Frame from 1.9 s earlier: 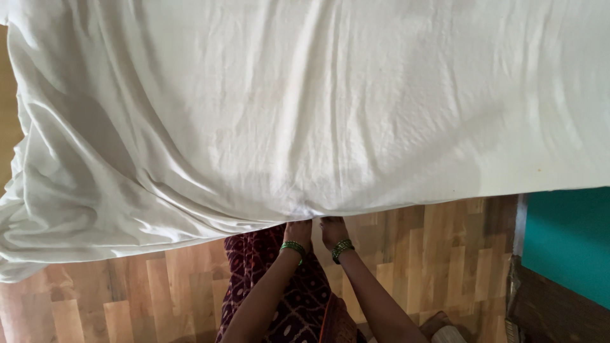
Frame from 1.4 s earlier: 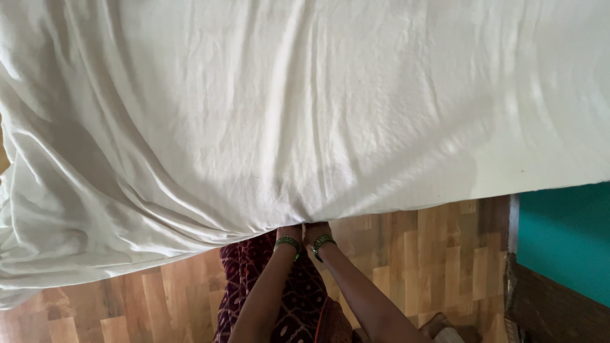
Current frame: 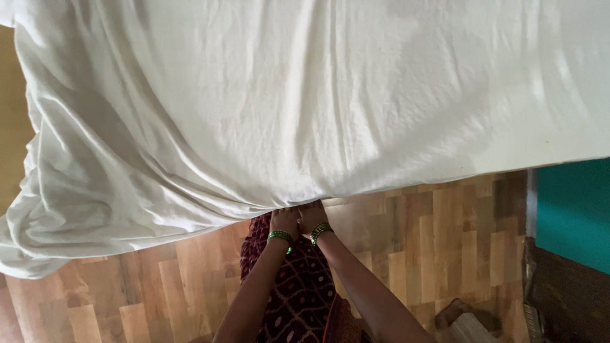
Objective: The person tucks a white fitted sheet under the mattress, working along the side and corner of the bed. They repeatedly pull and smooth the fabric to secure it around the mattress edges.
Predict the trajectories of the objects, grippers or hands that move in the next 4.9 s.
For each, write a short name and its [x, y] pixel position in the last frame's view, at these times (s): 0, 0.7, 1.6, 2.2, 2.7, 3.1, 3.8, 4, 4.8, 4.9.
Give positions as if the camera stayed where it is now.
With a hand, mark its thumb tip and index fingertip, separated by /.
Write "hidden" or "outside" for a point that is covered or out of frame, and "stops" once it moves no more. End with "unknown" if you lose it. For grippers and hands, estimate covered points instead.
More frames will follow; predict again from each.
white fitted sheet: [300, 109] [296, 101] [290, 108] [293, 106] [295, 103] [299, 100] [302, 97] [304, 94] [300, 97] [299, 96]
left hand: [298, 223]/[294, 208] [289, 220]/[297, 206] [272, 214]/[275, 202] [277, 224]/[280, 208] [281, 219]/[279, 201] [275, 224]/[274, 200] [293, 221]/[289, 201] [295, 223]/[289, 202] [261, 231]/[256, 207] [262, 229]/[255, 208]
right hand: [298, 220]/[297, 197] [297, 217]/[296, 199] [296, 202]/[299, 203] [293, 207]/[292, 195] [286, 210]/[290, 199] [291, 215]/[289, 198] [292, 217]/[293, 199] [293, 218]/[292, 201] [267, 227]/[264, 203] [263, 227]/[261, 205]

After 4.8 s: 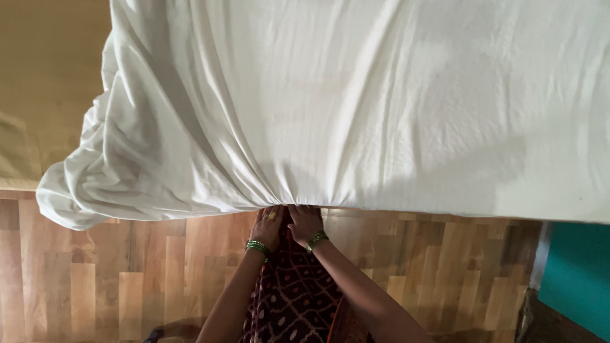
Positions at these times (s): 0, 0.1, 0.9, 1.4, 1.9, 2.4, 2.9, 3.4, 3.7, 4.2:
white fitted sheet: [347, 107] [346, 105] [352, 94] [349, 104] [348, 103] [351, 94] [355, 93] [348, 98] [341, 104] [333, 107]
left hand: [281, 228]/[281, 203] [283, 226]/[280, 204] [288, 219]/[285, 200] [289, 223]/[283, 206] [274, 224]/[268, 202] [271, 216]/[266, 210] [273, 218]/[266, 210] [270, 222]/[264, 213] [266, 225]/[264, 212] [241, 222]/[242, 212]
right hand: [289, 226]/[291, 202] [285, 224]/[287, 203] [289, 220]/[285, 208] [290, 222]/[287, 202] [277, 226]/[273, 205] [271, 219]/[269, 208] [277, 221]/[272, 205] [274, 225]/[272, 204] [268, 222]/[272, 202] [258, 219]/[269, 204]

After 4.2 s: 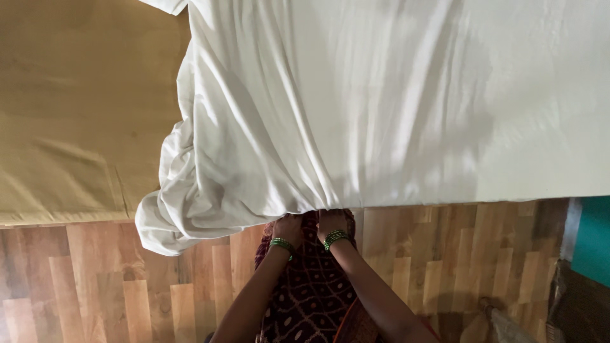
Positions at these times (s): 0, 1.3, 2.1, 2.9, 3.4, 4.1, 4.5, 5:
white fitted sheet: [383, 107] [384, 106] [384, 105] [388, 104] [387, 97] [391, 94] [390, 92] [393, 84]
left hand: [301, 228]/[299, 218] [290, 214]/[288, 214] [272, 199]/[263, 205] [312, 231]/[310, 207] [313, 228]/[310, 206] [310, 226]/[305, 212] [292, 230]/[281, 210] [299, 224]/[293, 212]
right hand: [317, 223]/[324, 207] [294, 202]/[301, 202] [305, 217]/[304, 207] [314, 219]/[315, 207] [314, 224]/[316, 202] [316, 225]/[313, 203] [296, 231]/[296, 208] [298, 223]/[294, 206]

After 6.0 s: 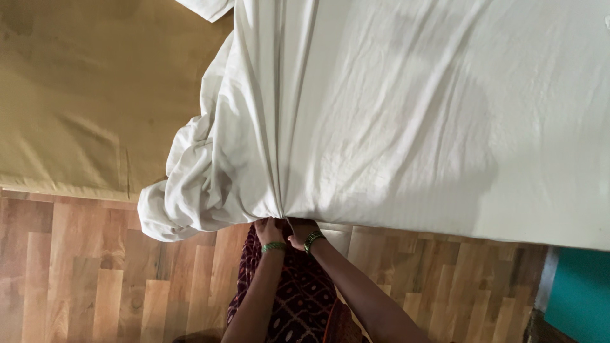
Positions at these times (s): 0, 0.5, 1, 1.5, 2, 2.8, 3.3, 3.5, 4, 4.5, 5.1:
white fitted sheet: [398, 116] [398, 119] [391, 126] [395, 121] [399, 114] [397, 117] [370, 117] [363, 116] [332, 104] [326, 109] [330, 122]
left hand: [271, 217]/[266, 211] [262, 210]/[263, 212] [257, 213]/[255, 211] [289, 230]/[282, 215] [287, 233]/[284, 221] [283, 239]/[283, 221] [235, 179]/[238, 174] [210, 102]/[199, 93] [147, 91]/[151, 88] [167, 132]/[119, 104] [150, 147]/[107, 130]
right hand: [291, 238]/[288, 215] [294, 236]/[293, 222] [293, 236]/[292, 221] [288, 233]/[289, 223] [289, 233]/[289, 218] [283, 233]/[287, 215] [265, 212]/[267, 221] [249, 162]/[263, 162] [199, 161]/[200, 159] [188, 159]/[188, 157] [217, 209]/[223, 201]

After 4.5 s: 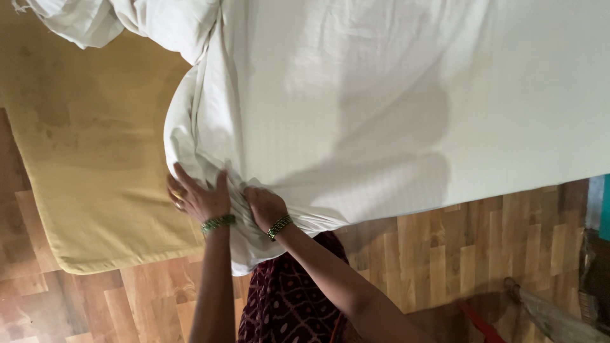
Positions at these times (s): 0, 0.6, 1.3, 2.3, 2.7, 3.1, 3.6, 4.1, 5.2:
white fitted sheet: [370, 107] [374, 118] [377, 119] [367, 119] [367, 114] [376, 110] [378, 112] [380, 106] [386, 111]
left hand: [222, 176]/[173, 165] [210, 195]/[169, 192] [234, 218]/[227, 221] [334, 248]/[339, 229] [341, 242]/[337, 228] [340, 230]/[336, 224] [333, 239]/[328, 221] [322, 238]/[318, 225] [324, 239]/[317, 223]
right hand: [248, 196]/[247, 193] [288, 233]/[291, 224] [286, 253]/[280, 248] [341, 232]/[340, 223] [339, 228]/[342, 226] [339, 226]/[339, 219] [330, 237]/[331, 217] [323, 237]/[323, 226] [331, 241]/[327, 219]

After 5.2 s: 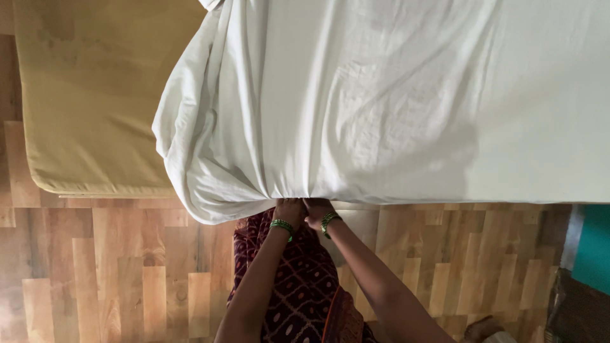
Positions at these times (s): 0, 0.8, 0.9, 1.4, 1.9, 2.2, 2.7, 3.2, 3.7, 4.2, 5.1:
white fitted sheet: [383, 103] [384, 103] [384, 103] [384, 96] [381, 99] [384, 99] [385, 92] [387, 89] [385, 83] [403, 87] [355, 94]
left hand: [301, 218]/[298, 202] [285, 215]/[282, 207] [286, 208]/[284, 200] [288, 195]/[287, 185] [284, 210]/[283, 201] [280, 217]/[279, 197] [273, 211]/[271, 205] [274, 211]/[275, 200] [211, 163]/[227, 157] [244, 118]/[240, 108] [181, 164]/[137, 166]
right hand: [307, 220]/[308, 200] [288, 214]/[289, 195] [284, 204]/[286, 186] [281, 202]/[285, 186] [286, 210]/[289, 193] [279, 210]/[286, 196] [270, 204]/[274, 196] [265, 199]/[271, 191] [282, 200]/[269, 183] [285, 205]/[268, 181] [281, 213]/[273, 190]

